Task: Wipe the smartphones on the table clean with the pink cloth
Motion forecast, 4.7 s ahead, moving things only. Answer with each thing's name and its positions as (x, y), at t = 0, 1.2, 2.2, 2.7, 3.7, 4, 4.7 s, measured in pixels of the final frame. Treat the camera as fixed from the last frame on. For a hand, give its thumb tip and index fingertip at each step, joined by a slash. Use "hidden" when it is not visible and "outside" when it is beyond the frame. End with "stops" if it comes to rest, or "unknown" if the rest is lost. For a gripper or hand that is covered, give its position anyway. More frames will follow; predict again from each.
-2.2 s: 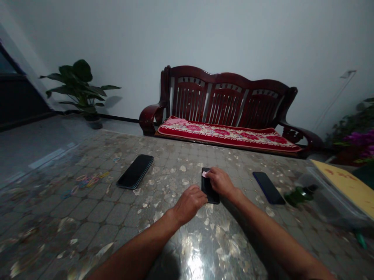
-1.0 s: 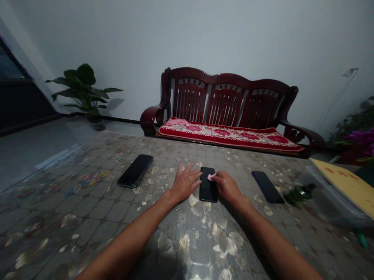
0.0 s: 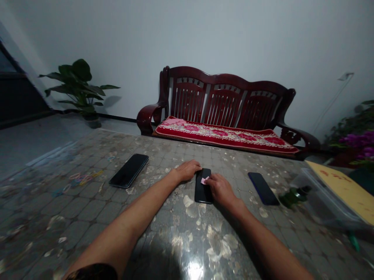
black smartphone: (204, 186) (204, 187) (204, 186) (205, 186) (204, 185) (205, 186) (210, 178)
pink cloth: (205, 180) (201, 173) (204, 177) (208, 183) (201, 186) (204, 198) (220, 178)
left hand: (196, 171)/(201, 173) (194, 171)/(202, 172) (194, 171)/(202, 172) (195, 170)/(202, 171) (196, 171)/(201, 171) (196, 171)/(201, 172) (194, 182)/(196, 180)
right hand: (210, 185)/(204, 185) (205, 176)/(199, 177) (206, 179)/(202, 180) (214, 186)/(206, 186) (206, 190)/(201, 192) (208, 202)/(203, 203) (226, 181)/(219, 181)

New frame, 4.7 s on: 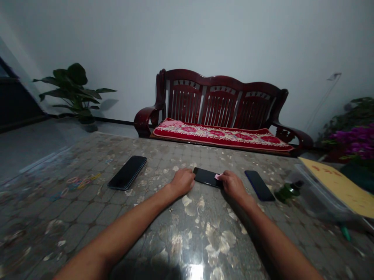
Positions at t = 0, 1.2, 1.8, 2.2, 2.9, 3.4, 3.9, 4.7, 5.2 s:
black smartphone: (208, 177) (202, 181) stops
pink cloth: (218, 177) (214, 179) (211, 182) (193, 185) (197, 179) stops
left hand: (193, 181)/(194, 180) (190, 191)/(191, 173) (191, 191)/(191, 172) (191, 192)/(191, 172) (190, 192)/(191, 172) (191, 191)/(191, 172) (191, 191)/(191, 172) (190, 191)/(192, 174) (192, 190)/(196, 180)
right hand: (224, 180)/(217, 180) (218, 182)/(212, 183) (213, 184)/(207, 185) (195, 189)/(192, 190) (202, 182)/(197, 182) (203, 180)/(197, 179) (202, 180)/(196, 178) (202, 179)/(200, 180) (201, 175)/(200, 179)

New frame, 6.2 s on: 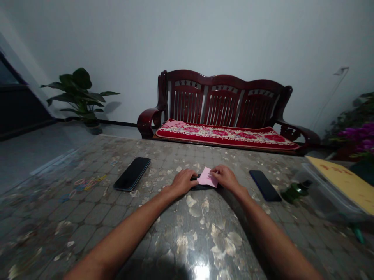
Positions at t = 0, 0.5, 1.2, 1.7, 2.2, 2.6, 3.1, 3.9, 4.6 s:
left hand: (196, 182)/(197, 178) (202, 183)/(202, 184) (202, 177)/(204, 171) (199, 169)/(198, 169) (201, 168)/(203, 168) (201, 174)/(203, 174) (195, 180)/(203, 180) (188, 184)/(193, 177) (193, 191)/(195, 179)
right hand: (213, 173)/(210, 173) (209, 188)/(206, 184) (211, 177)/(208, 174) (214, 171)/(213, 173) (211, 172)/(209, 167) (214, 177)/(208, 174) (213, 184)/(210, 186) (206, 183)/(204, 185) (208, 180)/(205, 180)

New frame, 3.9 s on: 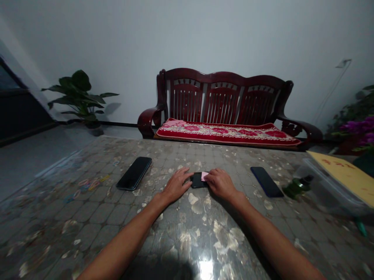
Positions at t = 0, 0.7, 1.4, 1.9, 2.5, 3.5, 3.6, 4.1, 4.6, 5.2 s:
black smartphone: (206, 180) (206, 180) (205, 180) (206, 180) (205, 180) (206, 180) (206, 180) (206, 180) (206, 180) (198, 175)
pink cloth: (205, 177) (207, 173) (216, 171) (216, 170) (204, 171) (211, 177) (207, 179) (214, 178) (208, 176) (207, 175)
left hand: (189, 182)/(194, 175) (194, 189)/(196, 176) stops
right hand: (207, 180)/(206, 182) (209, 177)/(206, 177) (217, 176)/(212, 175) (216, 174)/(213, 174) (207, 176)/(202, 175) (213, 182)/(208, 180) (209, 184)/(204, 182) (215, 183)/(211, 181) (211, 180)/(206, 179) unknown

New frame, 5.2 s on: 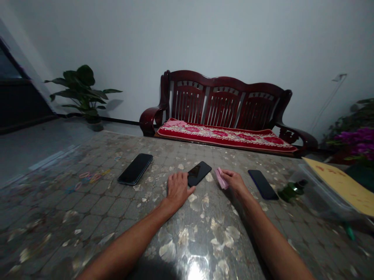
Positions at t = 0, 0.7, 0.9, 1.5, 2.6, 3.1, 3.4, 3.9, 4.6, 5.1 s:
pink cloth: (207, 174) (206, 173) (205, 177) (203, 178) (201, 180) (202, 182) (208, 174) stops
left hand: (192, 186)/(188, 177) (193, 194)/(199, 189) (194, 196)/(199, 190) (194, 196)/(199, 191) (196, 197)/(200, 193) (201, 200)/(203, 197) (202, 204)/(207, 199) (188, 180)/(195, 164) (185, 176)/(196, 168) (186, 182)/(191, 174)

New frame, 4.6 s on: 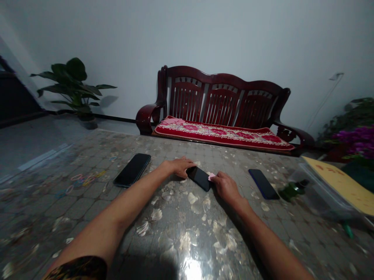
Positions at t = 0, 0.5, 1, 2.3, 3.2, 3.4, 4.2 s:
black smartphone: (200, 178) (198, 178) (202, 173) stops
pink cloth: (211, 177) (211, 175) (215, 172) (216, 162) (220, 160) (220, 156) (216, 162)
left hand: (185, 177)/(195, 167) (185, 183)/(190, 174) (190, 175)/(190, 174) (192, 173)/(189, 172) (192, 170)/(191, 175) unknown
right hand: (214, 182)/(209, 182) (214, 179)/(211, 180) (215, 172)/(212, 173) (217, 165)/(213, 162) (220, 160)/(215, 161) (222, 158)/(217, 155) (220, 170)/(210, 165)

